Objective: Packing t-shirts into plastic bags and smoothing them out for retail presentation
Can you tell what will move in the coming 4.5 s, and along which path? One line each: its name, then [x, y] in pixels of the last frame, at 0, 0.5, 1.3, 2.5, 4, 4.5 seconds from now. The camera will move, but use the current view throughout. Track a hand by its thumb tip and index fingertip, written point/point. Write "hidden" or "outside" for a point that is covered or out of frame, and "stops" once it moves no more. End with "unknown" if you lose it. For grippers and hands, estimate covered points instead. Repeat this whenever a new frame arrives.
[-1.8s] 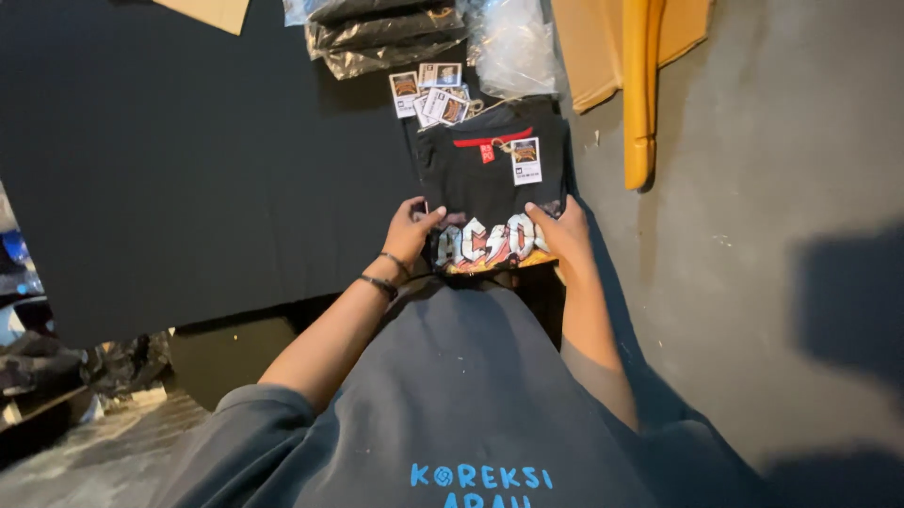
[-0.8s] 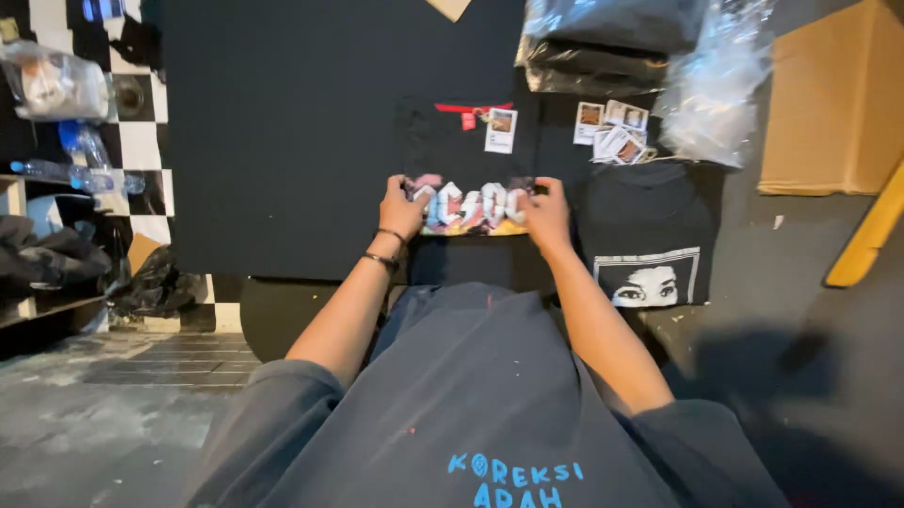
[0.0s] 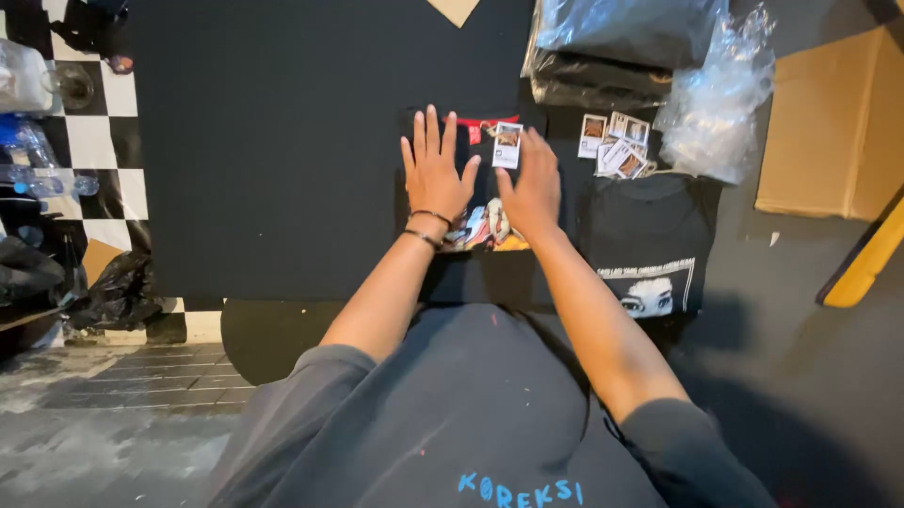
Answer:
left hand: [476, 158]/[452, 114] [471, 146]/[448, 105] [467, 147]/[448, 107] [472, 148]/[452, 105] [471, 245]/[478, 238] [422, 258]/[423, 257]
right hand: [501, 171]/[521, 131] [491, 147]/[508, 107] [490, 149]/[507, 112] [483, 192]/[496, 152] [495, 241]/[494, 238] [536, 252]/[531, 251]

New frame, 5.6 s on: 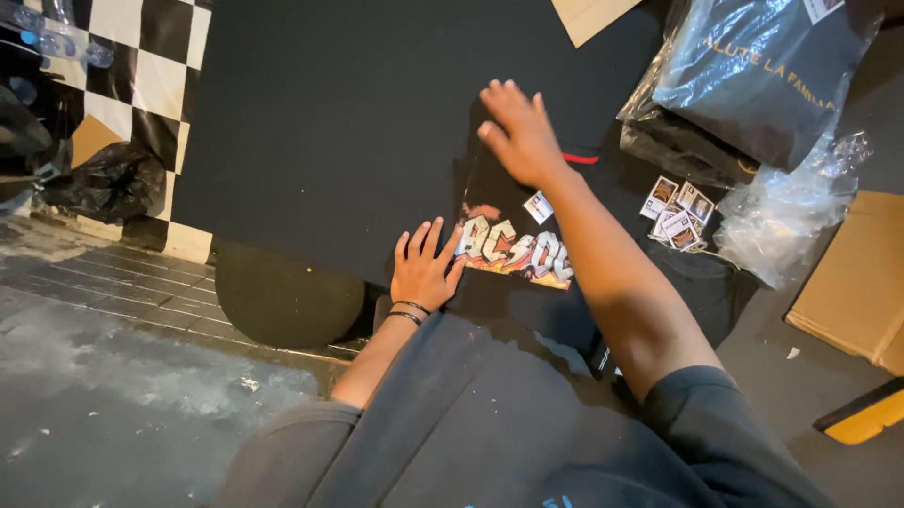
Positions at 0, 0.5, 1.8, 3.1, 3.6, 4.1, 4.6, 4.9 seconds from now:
black AC/DC t-shirt: [533, 209] [533, 200] [535, 203] [540, 202] [552, 204] [533, 202] stops
clear plastic bag: hidden hidden hidden hidden hidden [780, 229] [703, 287] [679, 274]
left hand: [464, 256]/[460, 230] [466, 253]/[464, 224] [465, 257]/[462, 230] [604, 220]/[633, 171] [612, 221]/[657, 163] [598, 252]/[620, 206] [657, 235]/[664, 237] [631, 281]/[632, 254]
right hand: [485, 126]/[483, 90] [493, 111]/[502, 109] [450, 130]/[473, 81] [566, 289]/[586, 270] [575, 322]/[576, 292] [764, 263]/[793, 260] [626, 302]/[638, 311] [593, 319]/[609, 297]

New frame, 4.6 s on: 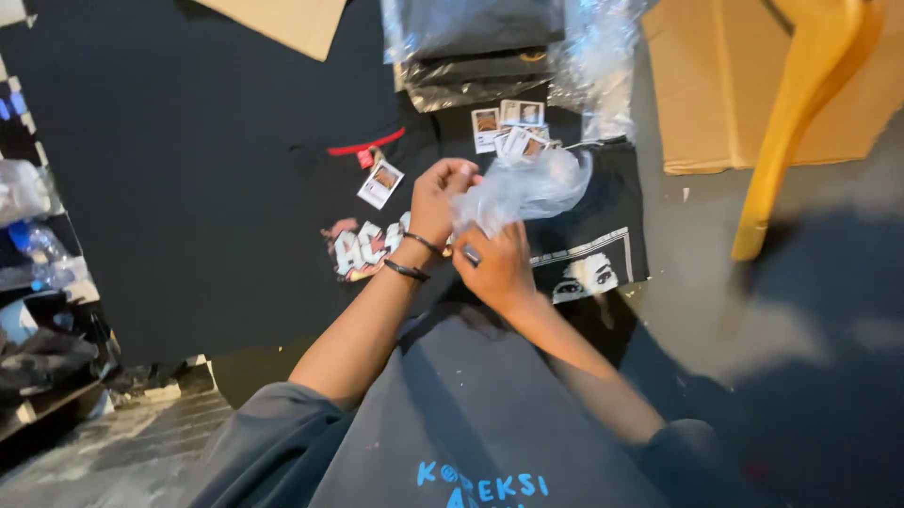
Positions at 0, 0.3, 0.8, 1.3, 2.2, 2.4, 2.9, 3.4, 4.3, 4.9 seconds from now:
clear plastic bag: [523, 190] [483, 194] [374, 243] [333, 250] [339, 282] [323, 266] [308, 266] [261, 252] [347, 232] [376, 235]
left hand: [467, 169]/[476, 167] [450, 223]/[449, 198] [292, 240]/[301, 245] [250, 255]/[277, 253] [348, 234]/[354, 218] [297, 221]/[300, 222] [226, 220]/[235, 227] [145, 223]/[153, 217] [331, 295]/[318, 289] [362, 278]/[341, 245]
right hand: [452, 244]/[461, 246] [435, 273]/[433, 248] [467, 217]/[474, 228] [408, 237]/[409, 236] [360, 256]/[366, 219] [384, 280]/[389, 258] [401, 256]/[409, 267] [394, 235]/[387, 234] [374, 302]/[366, 288] [363, 252]/[376, 250]

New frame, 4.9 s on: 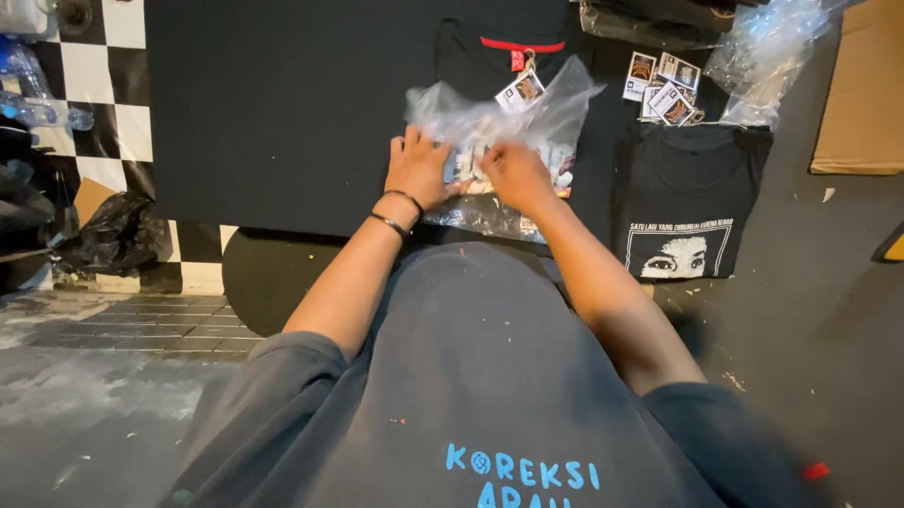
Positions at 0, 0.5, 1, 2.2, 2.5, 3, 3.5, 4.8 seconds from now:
left hand: [463, 192]/[452, 150] [461, 193]/[465, 113] [459, 196]/[466, 113] [462, 198]/[467, 114] [461, 198]/[466, 114] [461, 199]/[466, 113] [459, 197]/[474, 123] [458, 195]/[474, 123]
right hand: [480, 162]/[490, 166] [483, 144]/[473, 141] [462, 172]/[467, 162] [465, 175]/[470, 162] [464, 166]/[470, 160] [469, 161]/[469, 166] [470, 167]/[470, 172] [461, 167]/[456, 157]

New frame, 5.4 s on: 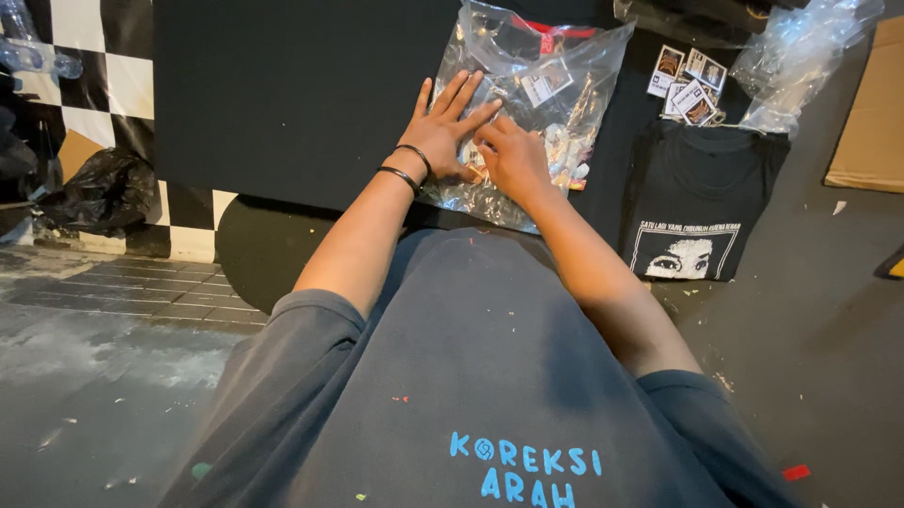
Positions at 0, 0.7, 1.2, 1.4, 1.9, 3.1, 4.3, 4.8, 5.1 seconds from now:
right hand: [483, 148]/[478, 143] [484, 155]/[485, 140] [483, 152]/[490, 143] [485, 148]/[490, 150] [481, 142]/[481, 145] [493, 147]/[515, 148] [499, 144]/[511, 140] [500, 144]/[501, 141] [489, 151]/[508, 142]

